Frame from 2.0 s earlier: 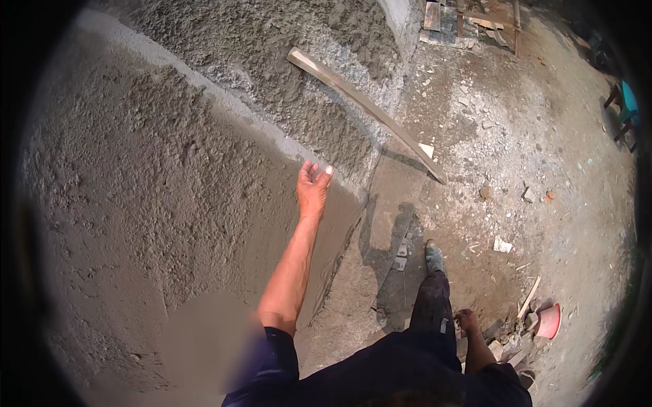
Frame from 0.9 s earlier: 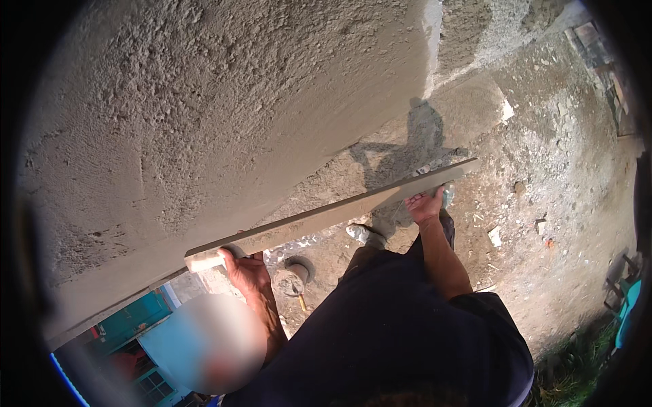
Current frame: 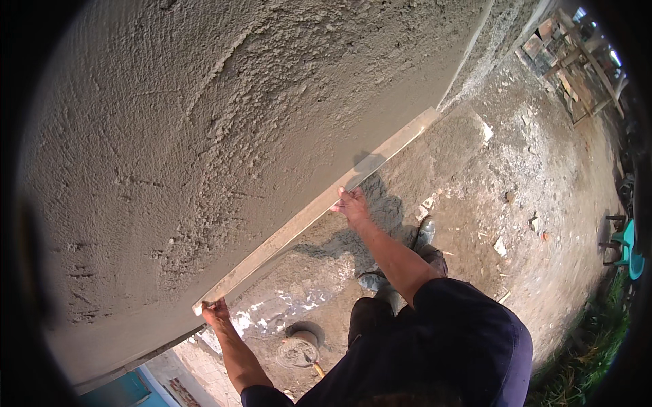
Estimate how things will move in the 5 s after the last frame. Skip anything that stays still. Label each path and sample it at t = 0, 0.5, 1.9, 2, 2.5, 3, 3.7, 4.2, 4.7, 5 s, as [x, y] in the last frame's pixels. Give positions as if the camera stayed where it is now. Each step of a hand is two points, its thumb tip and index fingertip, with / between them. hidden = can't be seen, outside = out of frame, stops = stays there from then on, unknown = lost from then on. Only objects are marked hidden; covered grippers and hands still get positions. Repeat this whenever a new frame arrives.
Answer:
long straight screed board: [326, 201] [365, 154] [372, 89] [349, 129] [364, 66] [310, 118] outside [279, 120] hidden [192, 149]
left hand: [200, 300]/[205, 295] [224, 277]/[232, 271] [193, 281]/[201, 274] [181, 299]/[186, 296] [178, 294]/[181, 289] [163, 321]/[164, 315] [148, 275]/[152, 267] [159, 311]/[158, 306] [119, 293]/[123, 284] [153, 327]/[143, 323]
right hand: [341, 189]/[344, 189] [406, 117]/[412, 125] [438, 33]/[439, 47] [387, 91]/[393, 97] [415, 16]/[423, 24] [316, 102]/[344, 86] unknown

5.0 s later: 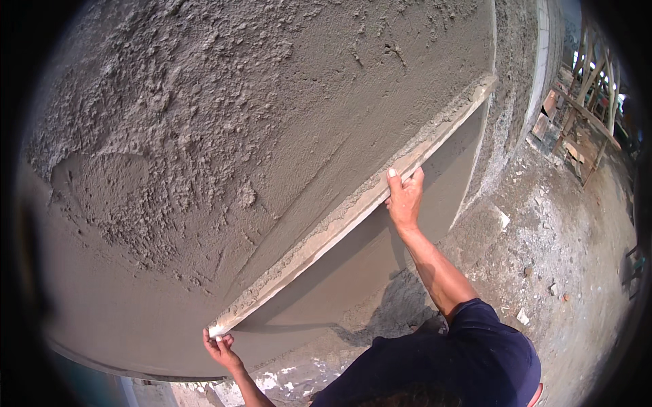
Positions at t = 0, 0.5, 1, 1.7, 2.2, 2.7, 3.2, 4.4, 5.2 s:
long straight screed board: [357, 207] [279, 179] [306, 235] [298, 196] [278, 187] [240, 159] [218, 114] outside [381, 280]
left hand: [217, 335]/[206, 330] [187, 288]/[165, 284] [211, 333]/[195, 325] [219, 299]/[203, 290] [197, 294]/[182, 284] [159, 275]/[141, 262] [126, 242]/[109, 234] unknown
right hand: [393, 173]/[407, 170] [455, 36]/[452, 50] [398, 146]/[406, 148] [451, 39]/[454, 57] [448, 26]/[450, 43] outside/[452, 18] outside outside [462, 185]/[470, 193]

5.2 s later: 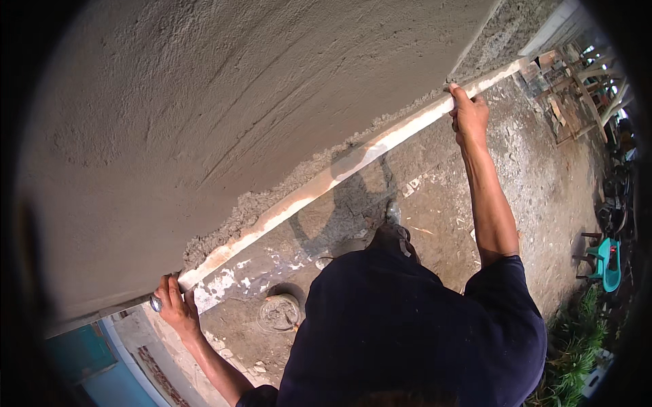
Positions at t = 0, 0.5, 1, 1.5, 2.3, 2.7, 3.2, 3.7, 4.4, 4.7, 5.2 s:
long straight screed board: [351, 165] [375, 165] [381, 196] [342, 114] hidden hidden hidden hidden hidden hidden hidden
left hand: [188, 285]/[173, 274] [310, 212]/[302, 203] [339, 246]/[344, 232] [193, 228]/[179, 220] unknown
right hand: [454, 83]/[460, 94] [416, 191]/[415, 194] [389, 179]/[386, 184] [425, 75]/[424, 85] unknown

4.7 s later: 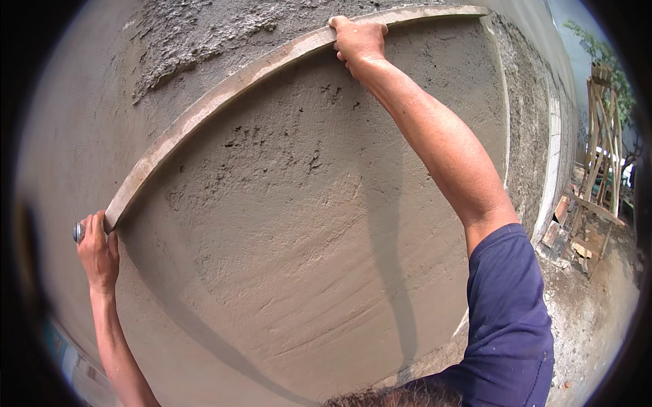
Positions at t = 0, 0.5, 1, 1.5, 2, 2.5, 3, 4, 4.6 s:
long straight screed board: [269, 63] [265, 49] [347, 201] [380, 233] [338, 94] [206, 87] [312, 239] [360, 323] [364, 364]
left hand: [108, 234]/[102, 214] [126, 208]/[120, 184] [177, 309]/[172, 292] [197, 331]/[194, 318] [162, 255]/[154, 237] [141, 176]/[132, 156] [206, 314]/[199, 296] [254, 367]/[247, 356] [267, 388]/[259, 386]
right hand: [332, 22]/[360, 34] outside/[369, 3] [404, 159]/[419, 164] [408, 213]/[429, 211] [393, 53]/[400, 66] outside [428, 151]/[437, 163] [421, 289]/[427, 289] [408, 343]/[414, 343]

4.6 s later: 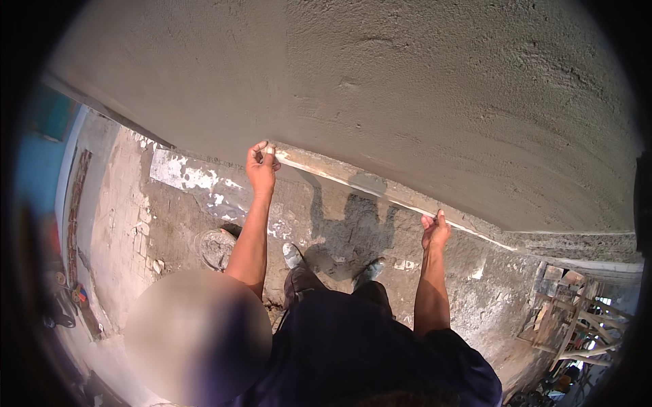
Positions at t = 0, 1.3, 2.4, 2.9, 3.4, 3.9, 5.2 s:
long straight screed board: [392, 192] [484, 179] hidden [470, 260] [576, 243] hidden hidden
left hand: [272, 151]/[266, 143] [157, 74]/[177, 59] [465, 298]/[465, 275] [308, 179]/[313, 185] [330, 201]/[325, 195] [551, 308]/[552, 277] unknown
right hand: [440, 210]/[442, 212] [536, 229]/[526, 220] [439, 277]/[426, 255] [504, 281]/[503, 258] [572, 275]/[575, 267] [563, 294]/[589, 299] [628, 222]/[637, 226]

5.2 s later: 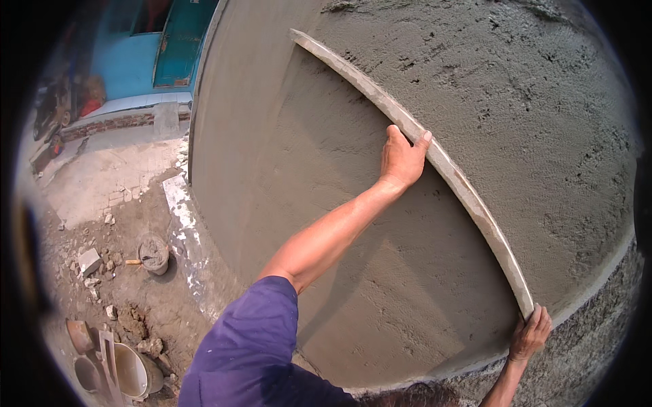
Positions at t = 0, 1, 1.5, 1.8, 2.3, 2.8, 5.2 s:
long straight screed board: [438, 156] [484, 139] [518, 98] [534, 66] [549, 83] [559, 91] [558, 78]
left hand: [431, 137]/[408, 134] [515, 165]/[463, 130] [529, 105]/[470, 70] [534, 67]/[491, 47] [546, 70]/[491, 36] [553, 72]/[532, 67] [537, 39]/[491, 10]
right hand: [526, 313]/[541, 304] [560, 310]/[574, 301] [584, 274]/[596, 261] [603, 244]/[612, 228] [609, 254]/[618, 238] [609, 258]/[619, 241] unknown

